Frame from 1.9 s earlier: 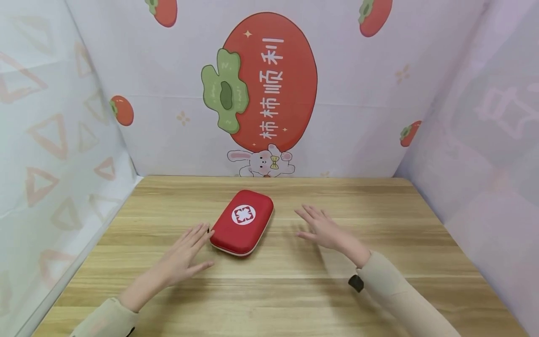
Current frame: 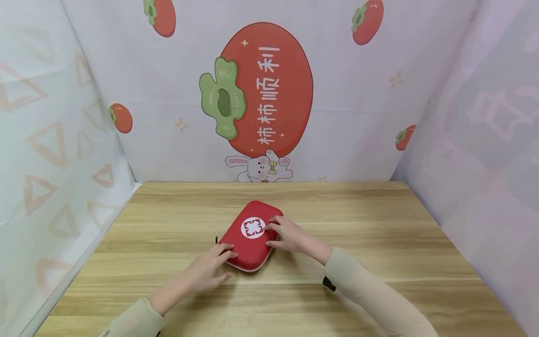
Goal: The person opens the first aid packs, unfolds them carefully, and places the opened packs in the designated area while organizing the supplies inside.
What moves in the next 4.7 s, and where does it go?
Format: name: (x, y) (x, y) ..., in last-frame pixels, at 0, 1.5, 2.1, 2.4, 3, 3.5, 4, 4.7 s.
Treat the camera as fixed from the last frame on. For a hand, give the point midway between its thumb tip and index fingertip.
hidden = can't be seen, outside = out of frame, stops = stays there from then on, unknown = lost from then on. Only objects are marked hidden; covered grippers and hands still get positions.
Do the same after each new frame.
red zippered first aid case: (251, 236) (277, 257) (276, 257) (276, 256) (276, 257) (275, 256) (274, 252) (272, 245)
left hand: (234, 267) (251, 275) (240, 260) (239, 260) (231, 262) (226, 269) (232, 280) (239, 286)
right hand: (265, 238) (292, 265) (287, 270) (287, 270) (286, 269) (285, 268) (282, 265) (275, 259)

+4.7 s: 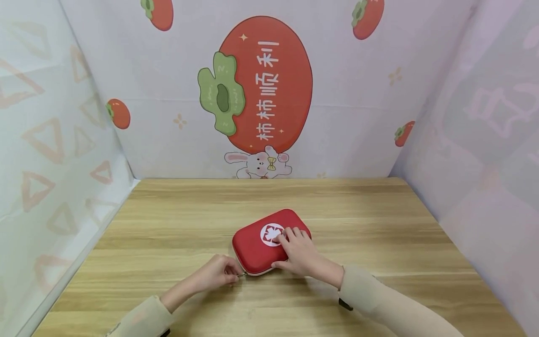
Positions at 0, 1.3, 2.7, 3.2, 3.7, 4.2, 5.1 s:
left hand: (238, 282) (224, 247) (231, 227) (228, 240) (229, 254) (228, 265) (231, 275)
right hand: (274, 255) (284, 265) (274, 274) (273, 273) (268, 271) (263, 264) (260, 261)

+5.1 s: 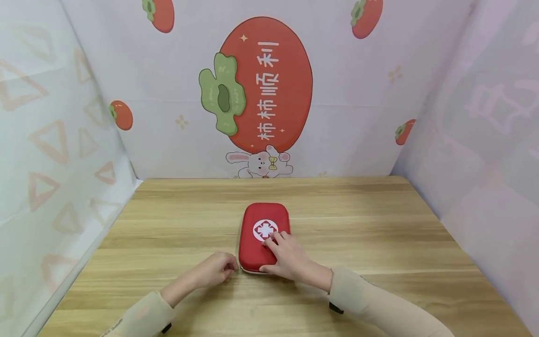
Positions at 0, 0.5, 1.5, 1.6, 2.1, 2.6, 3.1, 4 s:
red zippered first aid case: (264, 238) (264, 236) (277, 245) stops
left hand: (233, 274) (231, 265) (230, 242) (231, 240) (234, 231) (234, 233) (229, 250) (239, 275)
right hand: (262, 259) (263, 256) (276, 264) (277, 264) (282, 254) (280, 253) unknown

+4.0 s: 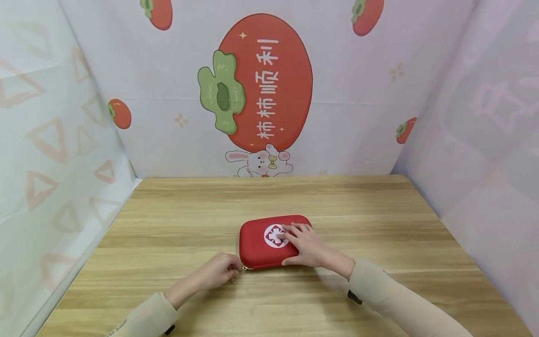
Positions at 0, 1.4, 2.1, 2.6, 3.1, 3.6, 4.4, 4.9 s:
red zippered first aid case: (276, 242) (277, 243) (277, 243) (277, 243) (273, 243) (270, 244) (266, 246) (261, 246)
left hand: (238, 275) (244, 248) (247, 223) (252, 225) (249, 232) (249, 240) (246, 252) (241, 255)
right hand: (279, 251) (298, 243) (322, 252) (314, 260) (309, 246) (303, 234) (291, 227) (281, 225)

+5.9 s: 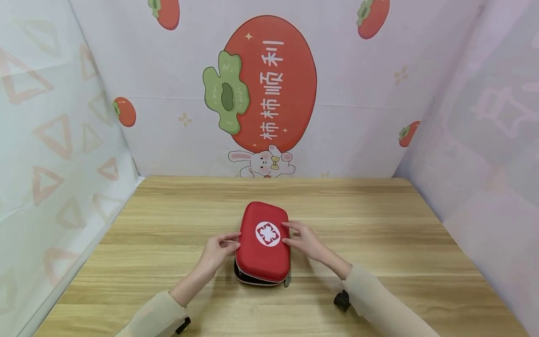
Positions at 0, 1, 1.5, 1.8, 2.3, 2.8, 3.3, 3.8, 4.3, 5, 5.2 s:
red zippered first aid case: (264, 244) (266, 245) (269, 245) (270, 246) (272, 245) (277, 245) (281, 246) (283, 247) (279, 252) (276, 257) (276, 257)
left hand: (240, 242) (264, 228) (278, 226) (285, 227) (267, 232) (239, 239) (234, 247) (233, 249) (225, 255) (220, 260) (220, 260)
right hand: (281, 233) (278, 249) (282, 255) (285, 257) (295, 257) (310, 255) (322, 256) (332, 245) (332, 248) (330, 259) (329, 261)

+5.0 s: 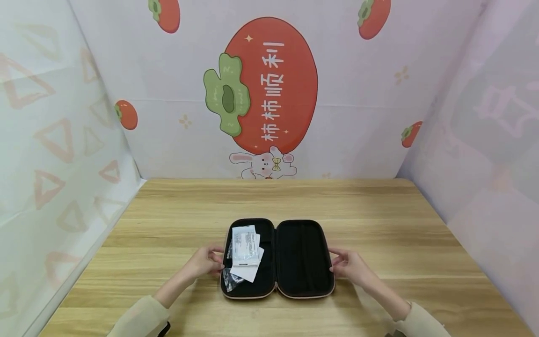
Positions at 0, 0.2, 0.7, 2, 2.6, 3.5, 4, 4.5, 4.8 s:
small white and teal sachet: (244, 244) (244, 244) (244, 244) (244, 244) (244, 244) (245, 243) (246, 243) (249, 232) (255, 228)
right hand: (331, 261) (331, 263) (327, 252) (262, 254) (249, 260) (251, 257) (254, 257) (257, 235) (264, 221)

